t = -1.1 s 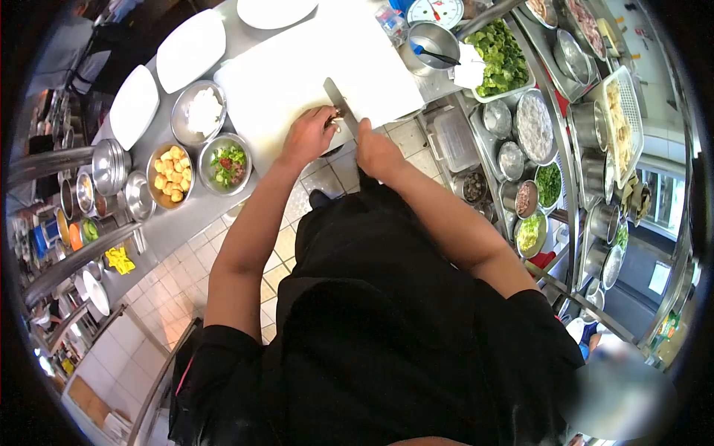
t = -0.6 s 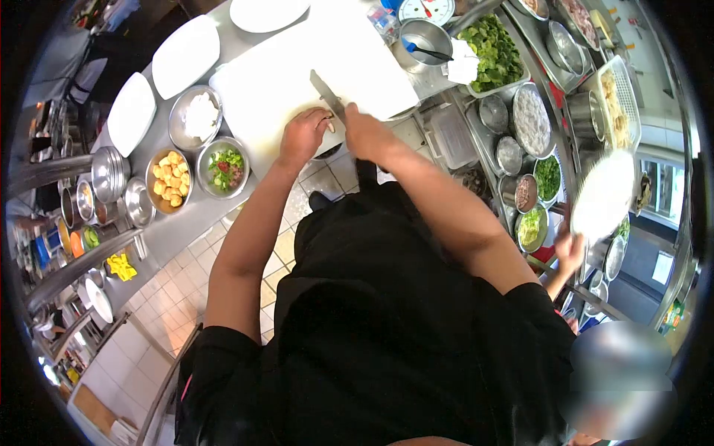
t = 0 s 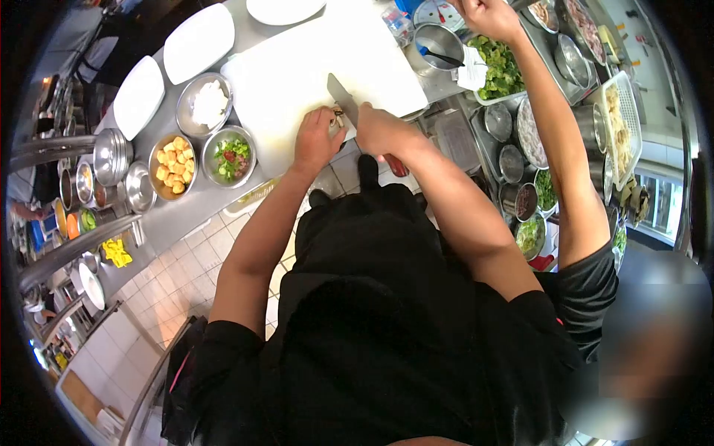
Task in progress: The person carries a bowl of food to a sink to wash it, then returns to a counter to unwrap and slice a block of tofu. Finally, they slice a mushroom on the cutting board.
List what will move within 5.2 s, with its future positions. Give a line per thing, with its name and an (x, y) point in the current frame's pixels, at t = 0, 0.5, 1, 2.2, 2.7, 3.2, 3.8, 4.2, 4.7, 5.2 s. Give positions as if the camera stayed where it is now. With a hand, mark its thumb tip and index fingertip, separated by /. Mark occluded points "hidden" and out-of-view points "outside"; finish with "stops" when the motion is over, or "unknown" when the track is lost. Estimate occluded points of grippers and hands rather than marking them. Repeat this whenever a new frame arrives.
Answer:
steel cleaver knife: (345, 100) (338, 96) (338, 101) (333, 106) (331, 112) (326, 103) (324, 112) (323, 114) (319, 104) (330, 101)
brown mushroom: (338, 115) (336, 114) (335, 115) (329, 118) (326, 120) (326, 120) (320, 121) (319, 121) (333, 99) (321, 116)
left hand: (340, 124)/(334, 111) (332, 122)/(333, 112) (331, 121)/(332, 111) (326, 121)/(326, 116) (322, 122)/(323, 118) (319, 122)/(323, 118) (313, 122)/(316, 119) (312, 123)/(314, 121) (314, 122)/(316, 121) (318, 119)/(311, 106)
right hand: (368, 132)/(369, 122) (363, 126)/(364, 114) (361, 132)/(363, 124) (354, 141)/(357, 131) (351, 147)/(355, 135) (347, 136)/(351, 125) (341, 146)/(346, 136) (341, 146)/(345, 136) (338, 135)/(344, 125) (345, 125)/(351, 117)

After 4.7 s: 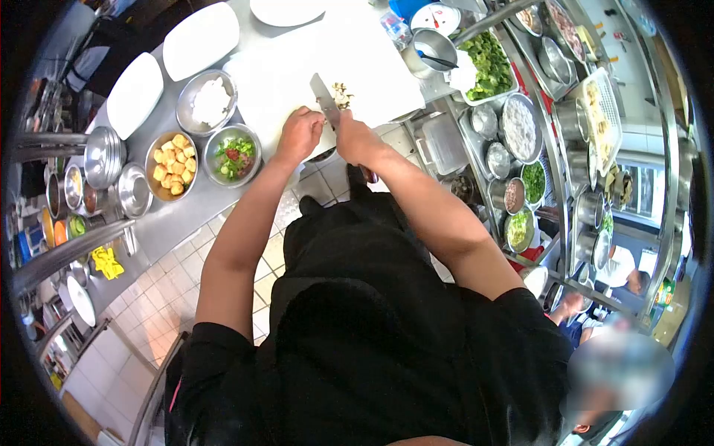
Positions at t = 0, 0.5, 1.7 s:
steel cleaver knife: (327, 101) (338, 98) (363, 125)
brown mushroom: (340, 97) (327, 114) (348, 98)
left hand: (321, 119)/(323, 119) (326, 116)/(319, 103) (366, 103)/(332, 68)
right hand: (346, 131)/(350, 122) (353, 121)/(358, 115) (374, 138)/(383, 128)

